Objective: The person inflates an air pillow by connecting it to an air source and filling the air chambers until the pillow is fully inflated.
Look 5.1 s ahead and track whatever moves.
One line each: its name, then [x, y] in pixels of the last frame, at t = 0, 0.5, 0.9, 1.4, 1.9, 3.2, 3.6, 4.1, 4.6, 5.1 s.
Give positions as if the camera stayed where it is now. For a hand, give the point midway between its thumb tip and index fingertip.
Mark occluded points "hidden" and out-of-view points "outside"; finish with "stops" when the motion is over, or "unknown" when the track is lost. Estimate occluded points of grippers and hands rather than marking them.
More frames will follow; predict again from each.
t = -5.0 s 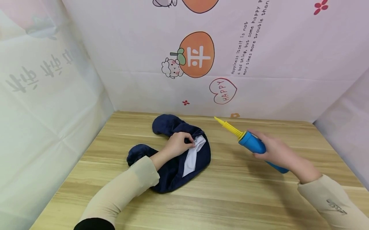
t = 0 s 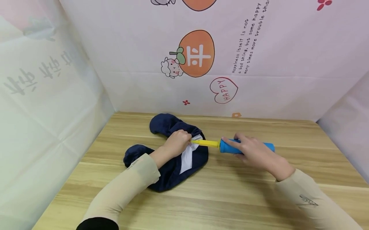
navy U-shaped inflatable neck pillow: [175, 160] [174, 160] [173, 160] [174, 160] [173, 159] [174, 145] [170, 148] [167, 147] stops
blue hand pump with yellow nozzle: [234, 146] [232, 146] [231, 148] [232, 149] [231, 148] [229, 148] [224, 148] [232, 149] [239, 148] [219, 144]
left hand: [194, 142] [192, 142] [193, 143] [193, 143] [188, 144] [216, 142] [212, 143] [207, 145] stops
right hand: [233, 147] [231, 147] [231, 148] [231, 149] [230, 150] [229, 148] [224, 148] [235, 150] [245, 150] [220, 145]

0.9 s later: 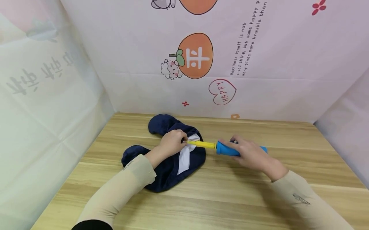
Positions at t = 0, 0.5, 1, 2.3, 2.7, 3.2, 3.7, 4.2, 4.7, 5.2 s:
navy U-shaped inflatable neck pillow: [172, 160] [173, 160] [172, 159] [173, 145] [169, 148] [166, 148] [166, 146] stops
blue hand pump with yellow nozzle: [229, 148] [230, 149] [229, 149] [227, 148] [222, 149] [230, 150] [237, 148] [217, 144] [223, 145] [240, 148]
left hand: [191, 143] [191, 143] [187, 144] [214, 143] [210, 144] [206, 145] [205, 145] [204, 145] stops
right hand: [229, 148] [229, 150] [228, 150] [227, 149] [222, 149] [233, 150] [243, 150] [218, 145] [226, 146] [247, 149]

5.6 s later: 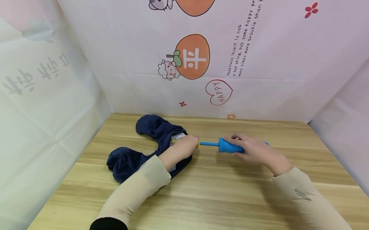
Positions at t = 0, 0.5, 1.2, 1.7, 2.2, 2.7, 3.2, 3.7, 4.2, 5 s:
blue hand pump with yellow nozzle: [227, 146] [211, 144] [223, 146] [209, 147] [212, 148] [226, 148] [207, 148] [217, 147] [222, 146] [209, 146]
right hand: [232, 147] [213, 145] [227, 146] [210, 147] [214, 149] [231, 149] [209, 148] [220, 148] [227, 147] [211, 147]

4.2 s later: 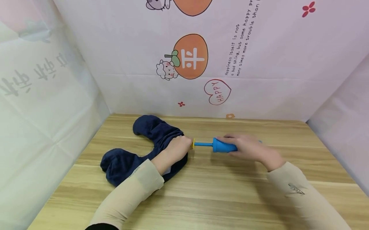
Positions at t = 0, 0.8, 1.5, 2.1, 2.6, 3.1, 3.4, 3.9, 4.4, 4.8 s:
blue hand pump with yellow nozzle: [221, 146] [208, 146] [212, 146] [209, 148] [221, 151] [206, 150] [210, 151] [222, 155] [205, 150] [212, 151]
right hand: [226, 147] [210, 147] [217, 147] [212, 149] [225, 153] [207, 152] [213, 152] [227, 156] [207, 151] [215, 151]

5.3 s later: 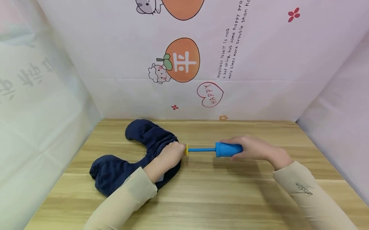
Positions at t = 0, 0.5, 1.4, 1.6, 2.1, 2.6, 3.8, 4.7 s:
blue hand pump with yellow nozzle: [223, 150] [204, 150] [221, 148] [220, 149] [199, 149] [210, 150] [200, 149] [210, 146]
right hand: [228, 151] [206, 152] [227, 149] [226, 150] [201, 151] [214, 151] [201, 151] [213, 149]

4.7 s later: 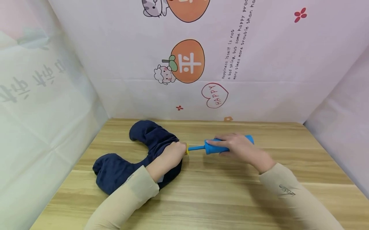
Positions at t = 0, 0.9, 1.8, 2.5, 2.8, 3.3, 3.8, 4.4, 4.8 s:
blue hand pump with yellow nozzle: [214, 146] [215, 148] [201, 150] [220, 152] [218, 152] [200, 151] [213, 152] [214, 151] [200, 151]
right hand: [217, 149] [220, 151] [203, 153] [224, 154] [222, 153] [202, 153] [216, 153] [218, 152] [201, 153]

